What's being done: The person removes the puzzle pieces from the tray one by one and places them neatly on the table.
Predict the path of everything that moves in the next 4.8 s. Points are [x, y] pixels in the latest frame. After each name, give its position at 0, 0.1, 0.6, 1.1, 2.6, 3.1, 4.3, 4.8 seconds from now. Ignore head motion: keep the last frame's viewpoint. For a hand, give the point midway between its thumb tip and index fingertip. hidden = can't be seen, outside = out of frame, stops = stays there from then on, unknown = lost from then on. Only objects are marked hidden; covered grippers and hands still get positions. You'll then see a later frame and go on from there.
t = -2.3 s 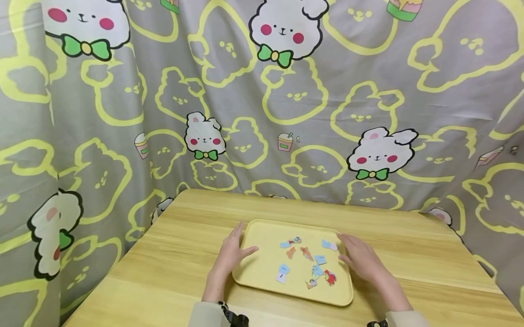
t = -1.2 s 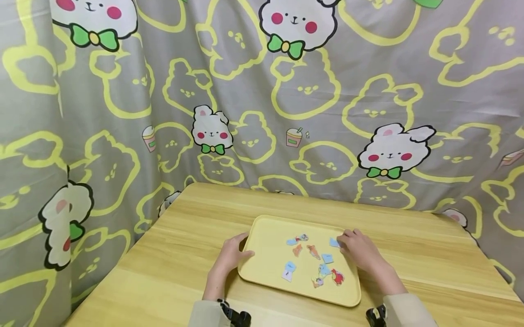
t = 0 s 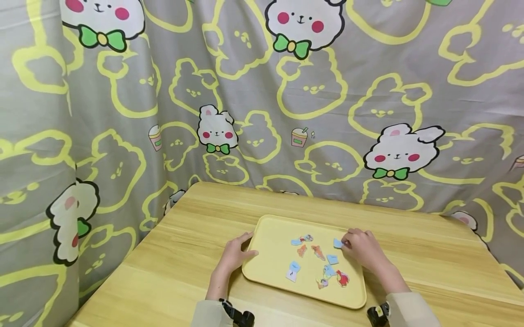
blue and white rectangular puzzle piece: [340, 244] [340, 243] [337, 240] [339, 239] [367, 245] [375, 247] [373, 252] [374, 252]
right hand: [345, 248] [344, 247] [340, 245] [342, 245] [370, 251] [379, 254] stops

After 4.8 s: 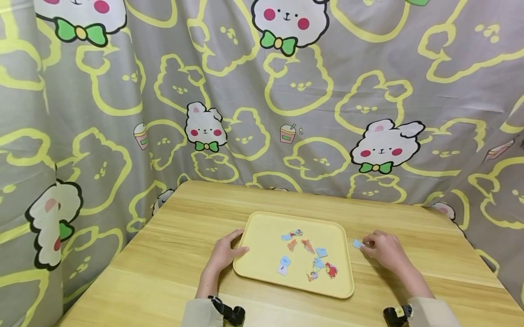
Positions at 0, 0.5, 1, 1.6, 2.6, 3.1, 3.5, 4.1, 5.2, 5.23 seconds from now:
red puzzle piece: [331, 270] [331, 270] [331, 270] [331, 270] [332, 269] [332, 263] [334, 257] [342, 255] [367, 253] [368, 253]
right hand: [363, 248] [355, 246] [343, 257] [332, 271] [329, 273] [331, 266] [333, 260] [342, 257] [367, 255] [367, 254]

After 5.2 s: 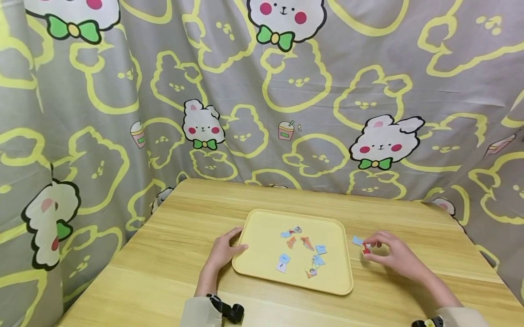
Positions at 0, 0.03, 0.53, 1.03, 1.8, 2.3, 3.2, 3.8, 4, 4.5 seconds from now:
red puzzle piece: [366, 250] [367, 250] [378, 249] [382, 248] [383, 250] [383, 250] hidden hidden [384, 250] [384, 250]
right hand: [365, 252] [366, 252] [377, 250] [383, 249] [383, 253] [383, 252] [361, 244] [339, 245] [333, 246] [323, 251]

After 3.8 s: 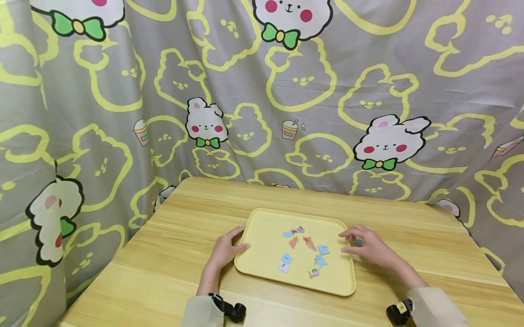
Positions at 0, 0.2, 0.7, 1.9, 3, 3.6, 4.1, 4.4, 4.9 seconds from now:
blue square puzzle piece: [323, 250] [323, 250] [323, 250] [325, 245] [338, 239] [362, 241] [370, 243] [376, 244] [389, 246]
right hand: [342, 246] [336, 247] [325, 252] [325, 250] [338, 242] [361, 245] [372, 247] [378, 248] [391, 251]

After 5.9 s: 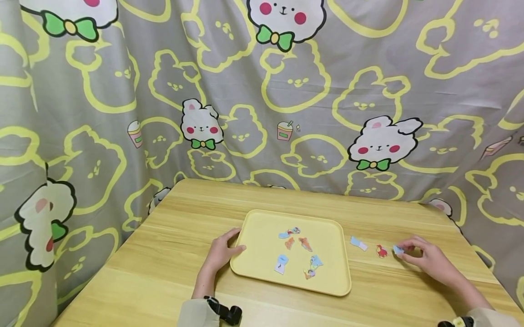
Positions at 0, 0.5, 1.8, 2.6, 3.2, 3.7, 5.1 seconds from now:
irregular multicolored puzzle piece: [314, 267] [314, 267] [314, 267] [314, 267] [314, 267] [314, 267] [315, 257]
right hand: [400, 254] [400, 256] [390, 250] [340, 254] [318, 263] [313, 268] [314, 259]

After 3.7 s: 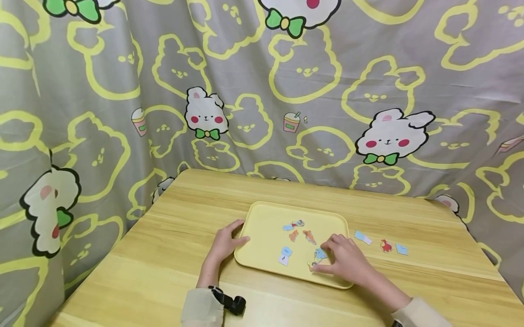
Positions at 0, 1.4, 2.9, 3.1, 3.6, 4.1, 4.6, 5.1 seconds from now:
irregular multicolored puzzle piece: [318, 259] [320, 251] [356, 242] [363, 243] [383, 243] [402, 245] [416, 248] [423, 250]
right hand: [318, 262] [319, 253] [356, 245] [364, 245] [384, 245] [404, 247] [418, 251] [426, 252]

